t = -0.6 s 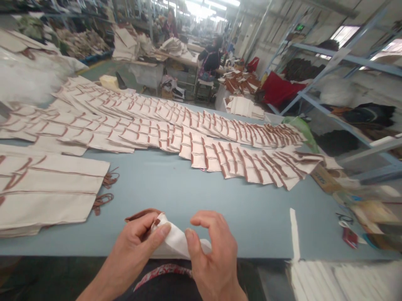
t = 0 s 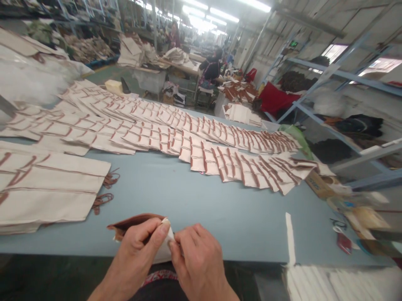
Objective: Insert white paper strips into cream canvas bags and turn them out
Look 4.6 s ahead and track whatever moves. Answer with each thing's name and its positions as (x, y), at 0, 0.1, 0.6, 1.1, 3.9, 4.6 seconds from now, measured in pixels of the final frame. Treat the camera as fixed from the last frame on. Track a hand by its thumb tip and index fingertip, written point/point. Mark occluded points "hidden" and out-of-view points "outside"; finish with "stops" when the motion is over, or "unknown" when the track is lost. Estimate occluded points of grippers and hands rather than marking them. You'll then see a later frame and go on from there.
cream canvas bag with brown lining: (160, 244) (161, 247) (169, 263) (165, 284) outside (195, 295)
left hand: (167, 221)/(158, 247) (170, 223)/(157, 250) (172, 239)/(157, 267) (161, 259)/(148, 289) outside unknown
right hand: (175, 234)/(176, 251) (174, 238)/(173, 253) (175, 265)/(183, 225) outside/(180, 259) outside outside

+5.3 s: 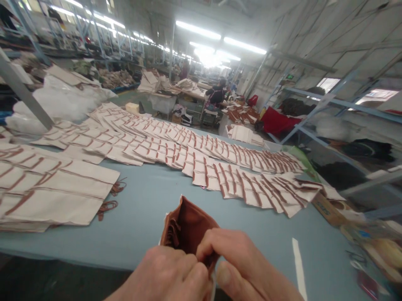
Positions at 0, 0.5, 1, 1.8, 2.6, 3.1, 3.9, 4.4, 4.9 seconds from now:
cream canvas bag with brown lining: (190, 247) (179, 253) (185, 247) (165, 271) (160, 296) (160, 289) (165, 281) (165, 275) (159, 285)
left hand: (215, 285)/(204, 294) (182, 276)/(161, 249) (162, 237)/(161, 248) (157, 248)/(158, 261) (159, 254)/(142, 270) (151, 249)/(143, 265) (153, 234)/(150, 254) (130, 243)/(156, 255) unknown
right hand: (207, 265)/(196, 269) (162, 277)/(193, 272) (218, 234)/(212, 231) (173, 255)/(174, 256) (171, 265)/(172, 268) (171, 249)/(167, 261) (170, 249)/(171, 250) (161, 262)/(170, 258) (160, 266)/(166, 266)

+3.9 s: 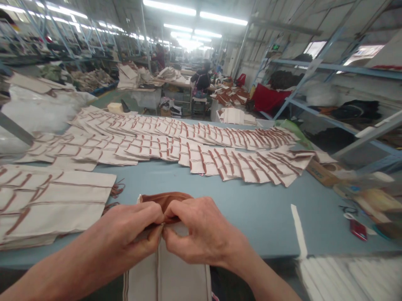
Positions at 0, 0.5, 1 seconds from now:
left hand: (148, 221)/(149, 239) (127, 233)/(156, 239) unknown
right hand: (167, 231)/(168, 232) (159, 244)/(167, 239) (159, 248)/(165, 246)

